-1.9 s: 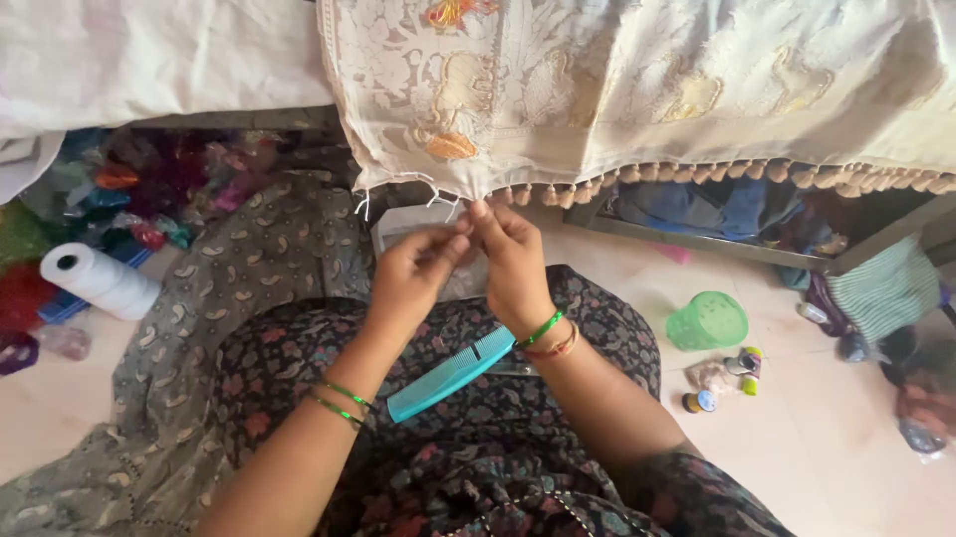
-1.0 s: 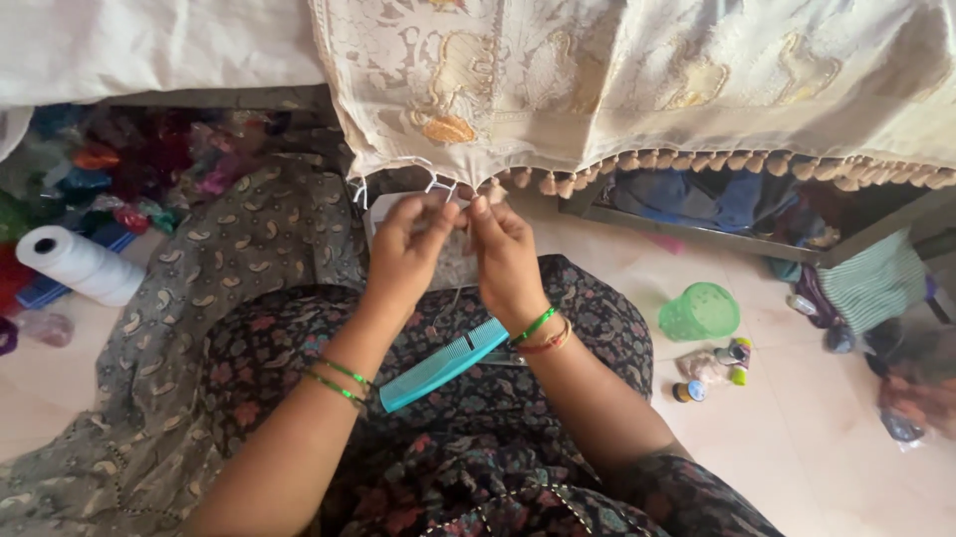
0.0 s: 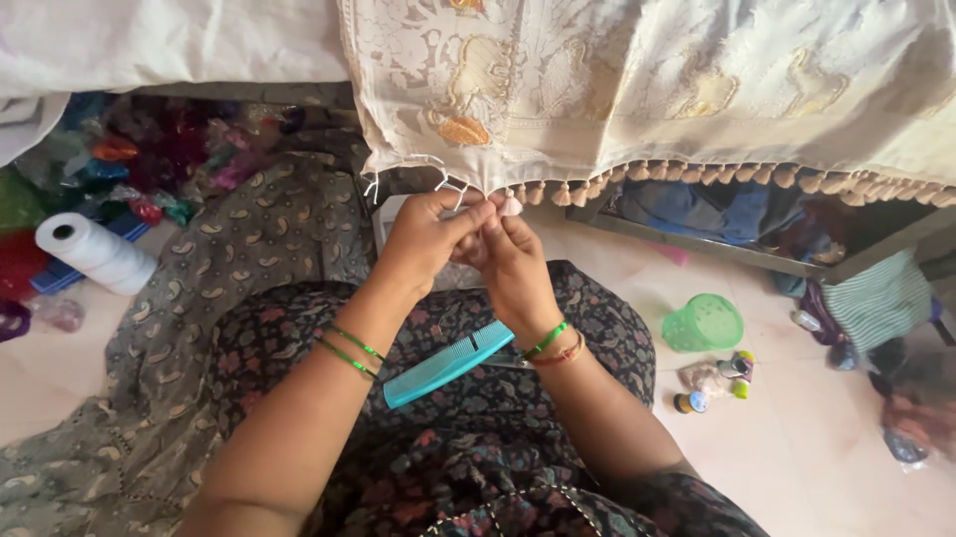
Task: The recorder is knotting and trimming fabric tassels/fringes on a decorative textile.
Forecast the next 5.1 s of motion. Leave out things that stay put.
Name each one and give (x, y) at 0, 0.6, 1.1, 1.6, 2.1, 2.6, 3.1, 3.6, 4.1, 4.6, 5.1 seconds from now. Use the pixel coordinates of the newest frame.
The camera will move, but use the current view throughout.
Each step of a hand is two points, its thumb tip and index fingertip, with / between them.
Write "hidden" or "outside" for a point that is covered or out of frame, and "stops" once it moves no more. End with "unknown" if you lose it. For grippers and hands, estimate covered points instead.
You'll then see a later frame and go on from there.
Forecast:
beige thread tassel: (487, 213) (482, 208) (476, 207) (478, 216) (468, 214) (464, 217) (459, 228) (480, 231) (479, 224) (460, 226) (451, 227)
left hand: (488, 209)/(497, 208) (489, 208)/(491, 204) (484, 204)/(485, 204) (486, 207)/(495, 209) (452, 188)/(466, 195) (446, 189)/(462, 197) (465, 207)/(476, 213) (477, 206)/(491, 222) (469, 204)/(480, 208) (454, 204)/(466, 210) (454, 205)/(460, 207)
right hand: (492, 220)/(476, 227) (539, 55)/(512, 48) (490, 63)/(478, 72) (502, 232)/(495, 231) (729, 231)/(722, 216) (825, 195)/(808, 199) (457, 279)/(440, 227) (466, 262)/(496, 231) (473, 258)/(496, 232) (484, 266)/(482, 254) (482, 171)/(472, 168)

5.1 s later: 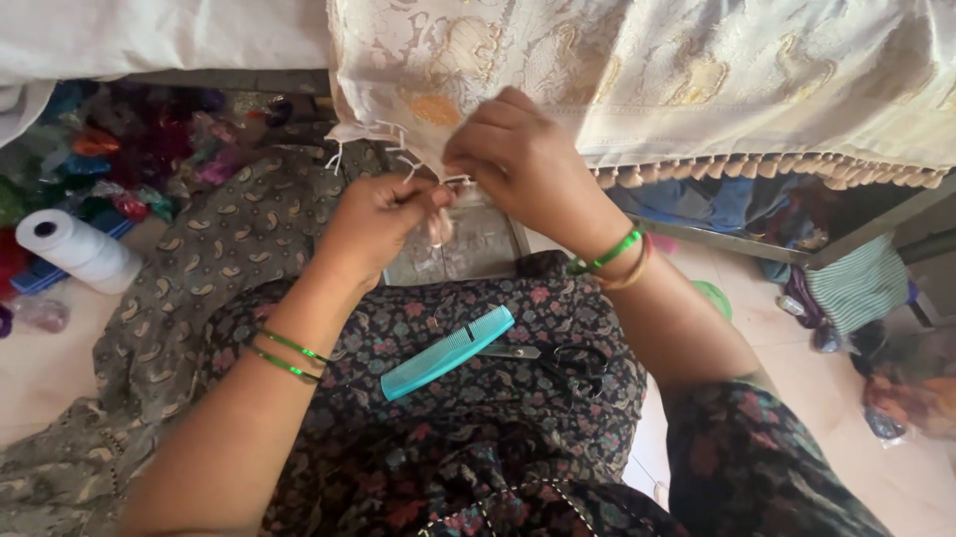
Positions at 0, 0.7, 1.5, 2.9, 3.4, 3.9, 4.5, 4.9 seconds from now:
beige thread tassel: (439, 221) (438, 212) (437, 202) (450, 198) (454, 196) (443, 196) (453, 199) (435, 200)
right hand: (469, 163)/(458, 160) (433, 148)/(435, 147) (466, 218)/(459, 212) (468, 205)/(465, 182) (465, 200)/(472, 180) (483, 196)/(494, 182) (468, 212)/(469, 206) (465, 202)/(440, 187)

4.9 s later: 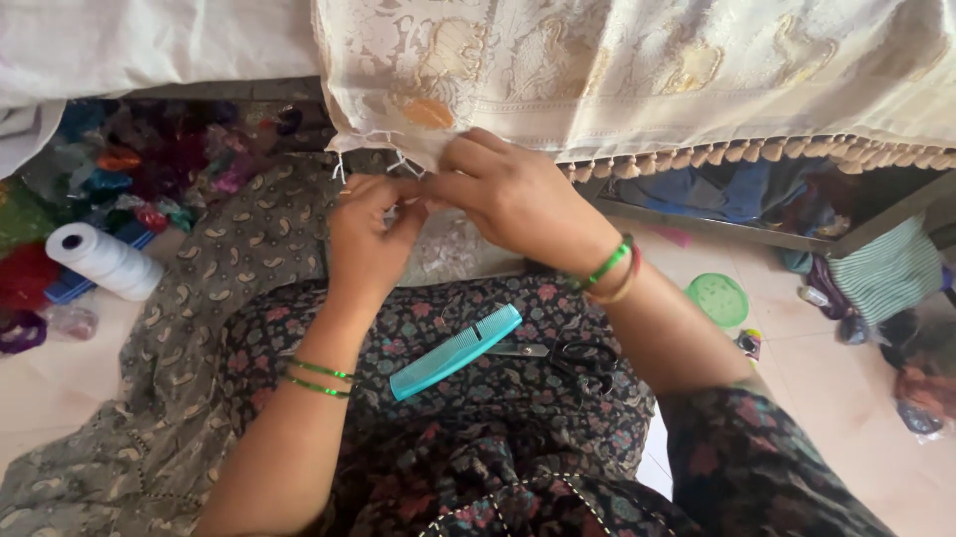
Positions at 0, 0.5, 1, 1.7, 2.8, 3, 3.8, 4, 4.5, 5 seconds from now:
beige thread tassel: (426, 201) (427, 194) (450, 198) (444, 208) (449, 206) (447, 203) (440, 207) (451, 223) (447, 205) (456, 207)
left hand: (423, 205)/(423, 195) (425, 198)/(419, 194) (446, 206)/(436, 200) (426, 186)/(436, 216) (450, 218)/(446, 206) (452, 220)/(447, 212) (441, 211)/(437, 213) (436, 211)/(436, 210) (459, 235)/(452, 218) (439, 210)/(446, 178)
right hand: (454, 203)/(427, 189) (424, 155)/(417, 127) (462, 198)/(456, 196) (458, 202)/(456, 202) (467, 223)/(460, 214) (474, 208)/(458, 200) (450, 201)/(447, 191) (457, 206)/(456, 194) (454, 217)/(457, 218) (466, 217)/(464, 208)

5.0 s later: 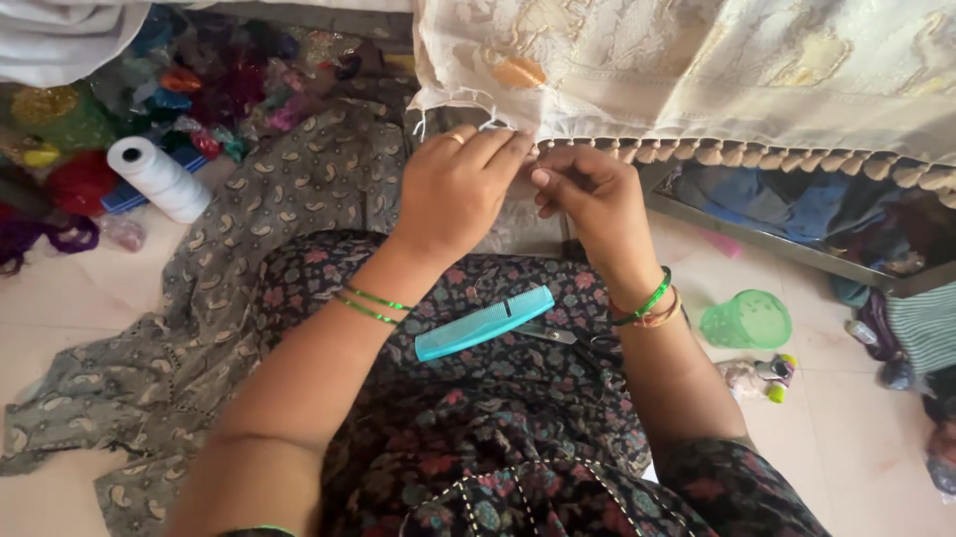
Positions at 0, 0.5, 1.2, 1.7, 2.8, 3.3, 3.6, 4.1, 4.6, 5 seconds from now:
black-handled metal scissors: (569, 337) (569, 337) (569, 337) (569, 337) (569, 337) (569, 337) (569, 337) (563, 329) (635, 338) (626, 277)
beige thread tassel: (530, 164) (522, 159) (541, 161) (513, 161) (547, 168) (514, 174) (517, 171) (510, 153) (520, 140) (512, 139)
left hand: (514, 164)/(529, 131) (500, 142)/(491, 144) (535, 170)/(534, 155) (510, 165)/(505, 162) (528, 147)/(535, 135) (489, 164)/(486, 164) (516, 199)/(514, 194) (507, 180)/(504, 179) (515, 164)/(507, 161) (490, 147)/(481, 147)
right hand: (538, 177)/(536, 167) (560, 172)/(532, 161) (560, 170)/(561, 163) (530, 161)/(532, 141) (584, 163)/(597, 159) (554, 184)/(563, 179) (522, 217)/(525, 212) (577, 349)/(571, 328) (685, 370)/(677, 352) (637, 348)/(642, 335)

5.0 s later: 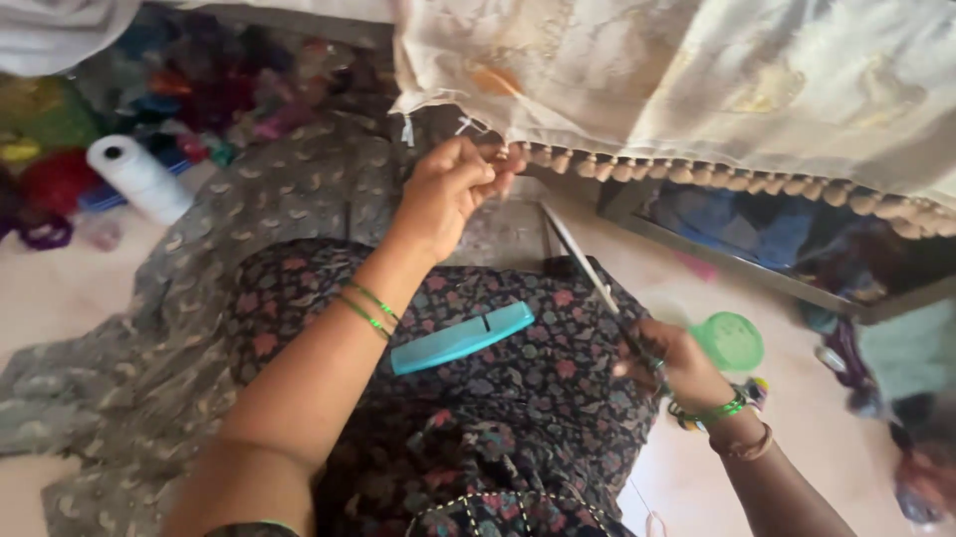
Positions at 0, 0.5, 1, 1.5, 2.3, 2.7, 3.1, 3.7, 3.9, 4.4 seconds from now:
black-handled metal scissors: (609, 303) (568, 261) (627, 243) (645, 241) (632, 235) (603, 211) (585, 202) (580, 204) (575, 207) (603, 282)
beige thread tassel: (508, 164) (473, 173) (488, 169) (516, 157) (503, 176) (500, 167) (495, 168) (497, 168) (495, 168) (513, 165)
left hand: (486, 170)/(478, 170) (466, 178)/(456, 177) (507, 140)/(513, 142) (527, 151)/(536, 154) (514, 167)/(527, 173) (507, 176)/(516, 188) (501, 180)/(513, 186) (502, 183)/(511, 189) (500, 182)/(507, 190) (461, 186)/(469, 193)
right hand: (618, 372)/(623, 360) (584, 327)/(595, 324) (642, 311)/(664, 291) (647, 305)/(676, 275) (639, 307)/(668, 274) (625, 285)/(661, 246) (604, 274)/(643, 233) (596, 279)/(633, 236) (594, 272)/(630, 238) (625, 327)/(642, 307)

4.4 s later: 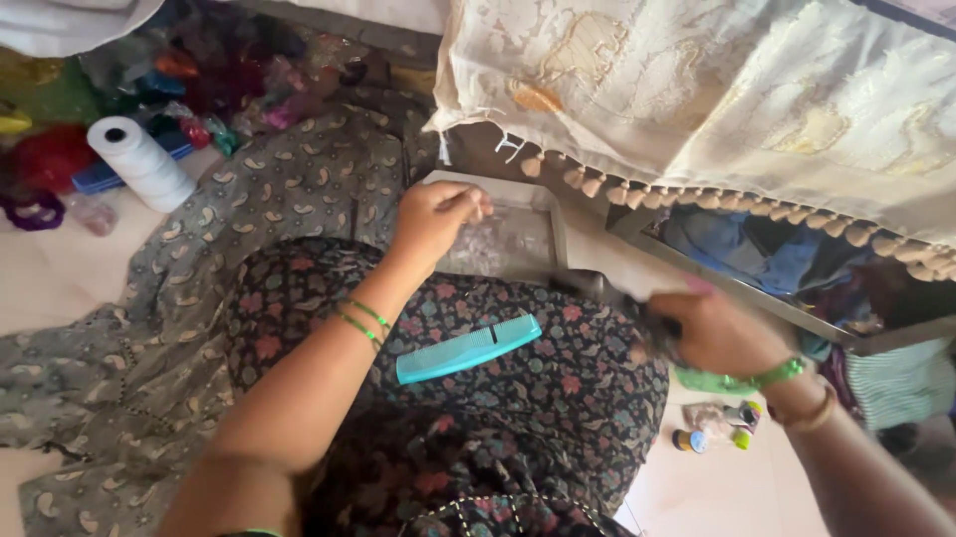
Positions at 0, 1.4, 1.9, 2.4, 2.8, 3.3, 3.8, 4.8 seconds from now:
black-handled metal scissors: (615, 301) (543, 421) stops
left hand: (476, 196)/(484, 204) (497, 286)/(499, 276) (502, 296)/(491, 297) (487, 290)/(480, 288) (481, 304)/(479, 309) (480, 286)/(472, 282) (475, 293)/(470, 277) (469, 284)/(472, 282)
right hand: (637, 349)/(654, 329) (509, 283)/(512, 277) (511, 279)/(514, 275) (544, 253)/(549, 252) (536, 255)/(541, 252) (535, 255)/(540, 252) stops

